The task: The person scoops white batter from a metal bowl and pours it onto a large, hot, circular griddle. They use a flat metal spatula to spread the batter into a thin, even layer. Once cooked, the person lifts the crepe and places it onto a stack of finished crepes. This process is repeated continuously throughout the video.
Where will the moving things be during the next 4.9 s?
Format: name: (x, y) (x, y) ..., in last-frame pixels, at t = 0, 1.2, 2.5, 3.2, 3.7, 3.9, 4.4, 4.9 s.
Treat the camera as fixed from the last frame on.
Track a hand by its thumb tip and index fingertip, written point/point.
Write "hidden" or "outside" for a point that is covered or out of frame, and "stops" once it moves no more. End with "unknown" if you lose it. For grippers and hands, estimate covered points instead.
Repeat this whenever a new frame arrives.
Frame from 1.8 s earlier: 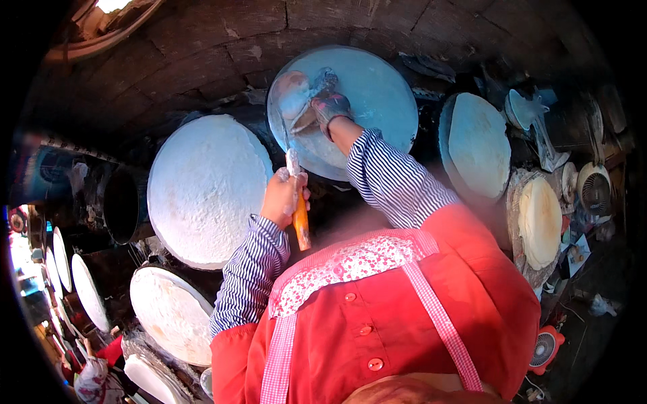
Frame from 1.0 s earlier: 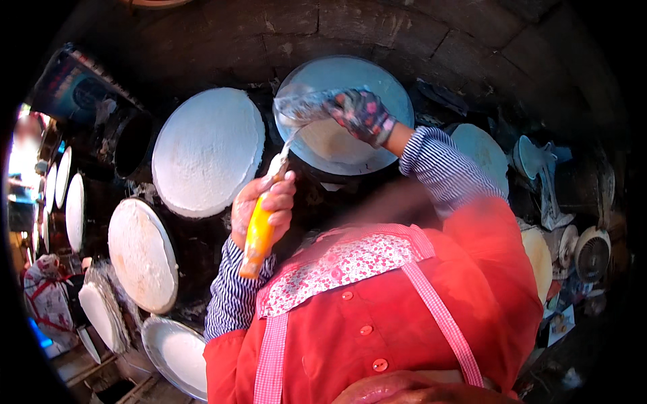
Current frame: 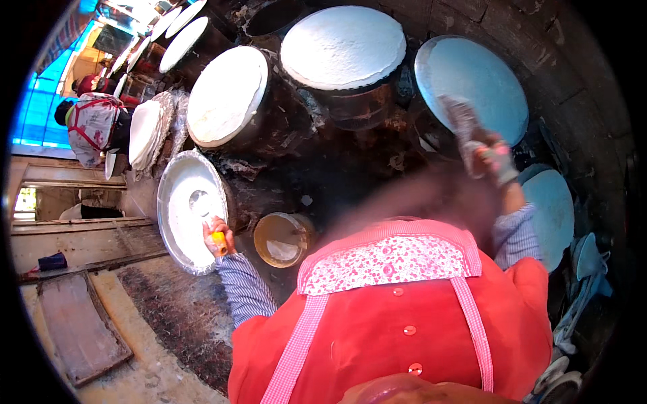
metal ladle with orange handle: (209, 220) (214, 230) (232, 216) (219, 243) (220, 251) (240, 289) (267, 309) (275, 313)
flat metal spatula: (464, 129) (219, 215) (236, 205) (228, 219) (234, 244) (244, 269) (268, 285) (263, 298)
thin round crepe: (549, 214) (549, 214) (561, 372) outside hidden hidden hidden hidden
left hand: (202, 222)/(211, 216) (213, 236)/(215, 232) (256, 193)/(264, 189) (220, 230)/(228, 226) (218, 278)/(224, 271) (231, 295)/(236, 286) (258, 300)/(264, 300) (254, 300)/(262, 297)
right hand: (473, 142)/(472, 129) (481, 194)/(483, 181) (543, 402)/(554, 398) (415, 358)/(418, 346) (353, 376)/(340, 366) (414, 370)/(409, 358) (468, 351)/(470, 333) (297, 333)/(277, 327)

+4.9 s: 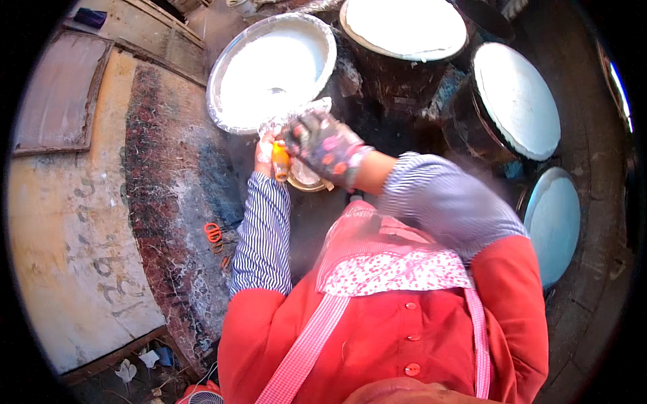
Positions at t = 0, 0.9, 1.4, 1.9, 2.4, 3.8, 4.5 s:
metal ladle with orange handle: (280, 151) (257, 135) (249, 135) (273, 118) (186, 48) (230, 84) (324, 106)
flat metal spatula: (298, 116) (360, 73) (326, 61) (298, 81) outside (429, 96) (491, 283)
left hand: (275, 126)/(285, 127) (256, 145)/(253, 148) (243, 143)/(241, 145) (270, 123)/(276, 127) (192, 59)/(206, 59) (230, 89)/(238, 90) (311, 113)/(319, 125)
right hand: (309, 154)/(298, 136) (379, 81)/(371, 70) (350, 60)/(334, 54) (307, 73)/(308, 74) outside (442, 115)/(444, 100) (482, 306)/(493, 299)

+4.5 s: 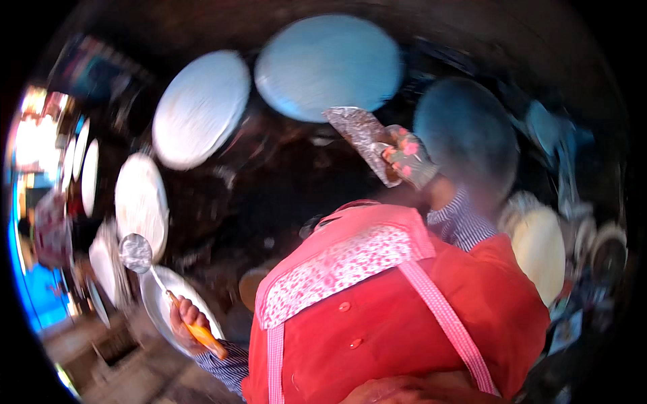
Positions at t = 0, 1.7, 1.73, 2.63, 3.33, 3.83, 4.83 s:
metal ladle with orange handle: (170, 295) (363, 51) (362, 50) (266, 36) (220, 52) (207, 67) (198, 130)
flat metal spatula: (364, 139) (416, 68) (414, 68) (406, 55) (362, 58) (359, 43) (359, 111)
left hand: (174, 303)/(180, 301) (339, 64)/(341, 52) (338, 66)/(339, 53) (259, 57)/(266, 54) (228, 73)/(226, 69) (216, 84)/(217, 82) (220, 143)/(215, 138)
right hand: (391, 152)/(386, 135) (420, 83)/(426, 83) (420, 84)/(426, 84) (403, 66)/(412, 69) (369, 72)/(372, 70) (370, 53)/(372, 51) (384, 106)/(368, 102)

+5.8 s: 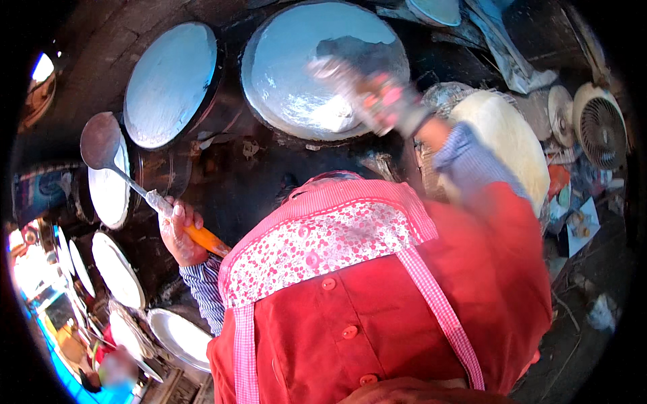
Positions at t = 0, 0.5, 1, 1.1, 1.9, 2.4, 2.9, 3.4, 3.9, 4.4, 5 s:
metal ladle with orange handle: (149, 196) (155, 177) (161, 186) (162, 191) (148, 180) (150, 144) (158, 138) (258, 105) (251, 78) (188, 132) (156, 338)
flat metal spatula: (339, 79) (335, 104) (361, 71) (364, 55) (372, 42) (372, 42) (334, 39) (356, 99) outside (297, 86) (227, 102)
left hand: (178, 206)/(172, 198) (179, 196)/(180, 185) (184, 203)/(184, 193) (187, 206)/(185, 197) (169, 195)/(170, 185) (160, 167)/(166, 159) (168, 159)/(172, 152) (258, 134)/(253, 128) (253, 95)/(261, 101) (181, 164)/(201, 156) (158, 343)/(155, 336)
right hand: (370, 98)/(364, 89) (359, 116)/(360, 105) (382, 84)/(387, 68) (385, 60)/(389, 44) (381, 54)/(387, 49) (373, 57)/(377, 42) (354, 46)/(359, 43) (360, 103)/(366, 95) (329, 4)/outside (313, 94)/(313, 89) (256, 103)/(252, 100)

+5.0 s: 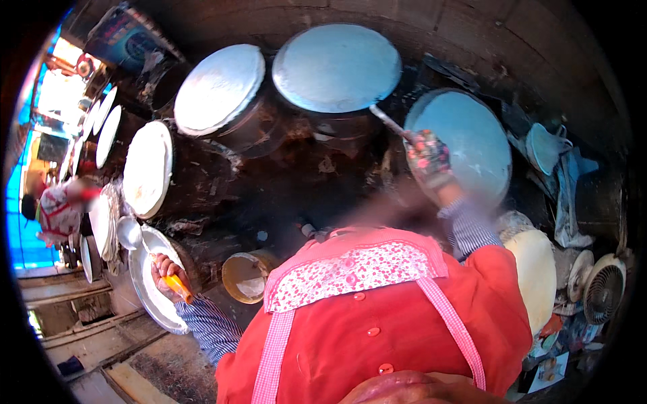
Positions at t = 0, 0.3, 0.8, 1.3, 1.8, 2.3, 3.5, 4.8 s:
metal ladle with orange handle: (154, 259) (165, 273) (180, 272) (180, 269) (187, 274) (187, 274) (181, 249) (190, 278)
flat metal spatula: (392, 125) (264, 131) (197, 126) (177, 256) (188, 264) (188, 261) (182, 246) (198, 276)
thin round crepe: (148, 169) (148, 169) (148, 169) (148, 169) (143, 170) (136, 183) (523, 296) (413, 306)
thin round crepe: (218, 89) (218, 89) (218, 89) (218, 89) (218, 89) (218, 89) (218, 89) (184, 53)
left hand: (151, 264)/(154, 257) (162, 275)/(165, 270) (179, 275)/(181, 273) (179, 272)/(184, 264) (184, 279)/(191, 268) (182, 277)/(187, 266) (203, 215)/(212, 219) (194, 285)/(203, 283)
right hand: (413, 144)/(411, 139) (282, 133)/(283, 128) (209, 129)/(212, 126) (175, 264)/(178, 262) (155, 160)/(150, 160) (151, 169)/(146, 173) (522, 318)/(527, 320) (216, 44)/(210, 43)

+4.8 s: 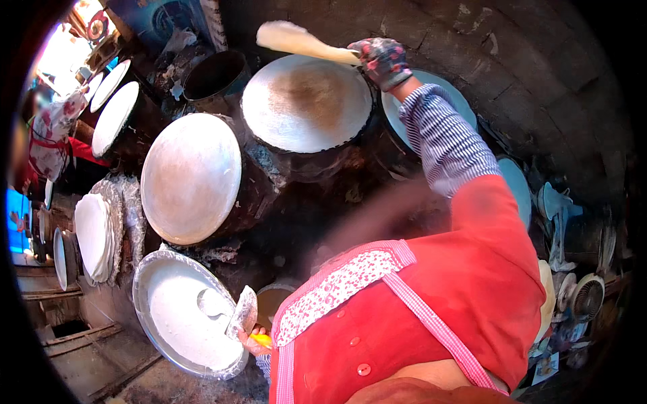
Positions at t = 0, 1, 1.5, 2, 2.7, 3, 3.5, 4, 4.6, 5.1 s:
metal ladle with orange handle: (233, 318) (219, 306) (225, 318) (245, 322) (243, 324) (254, 339) (266, 349) (261, 347) (281, 339) (312, 335)
flat metal spatula: (244, 315) (221, 286) (229, 299) (250, 303) (372, 75) (384, 55) (329, 90) (285, 231) (265, 343) (281, 329)
thin round crepe: (303, 42) (540, 293) (544, 294) (544, 294) (544, 294) hidden hidden hidden hidden hidden
left hand: (239, 326)/(251, 323) (222, 281)/(233, 283) (217, 316)/(232, 321) (241, 322)/(250, 319) (247, 331)/(255, 326) (264, 341)/(269, 338) (280, 346)/(279, 345) (276, 348)/(278, 347) (274, 338)/(286, 329) (279, 337)/(288, 327)
right hand: (360, 54)/(350, 49) (540, 324)/(535, 324) (510, 279)/(517, 269) (266, 323)/(252, 321) (373, 81)/(378, 78) (389, 65)/(392, 58) (357, 98)/(343, 88) (307, 218)/(295, 219) (293, 327)/(280, 332) (293, 206)/(289, 202)

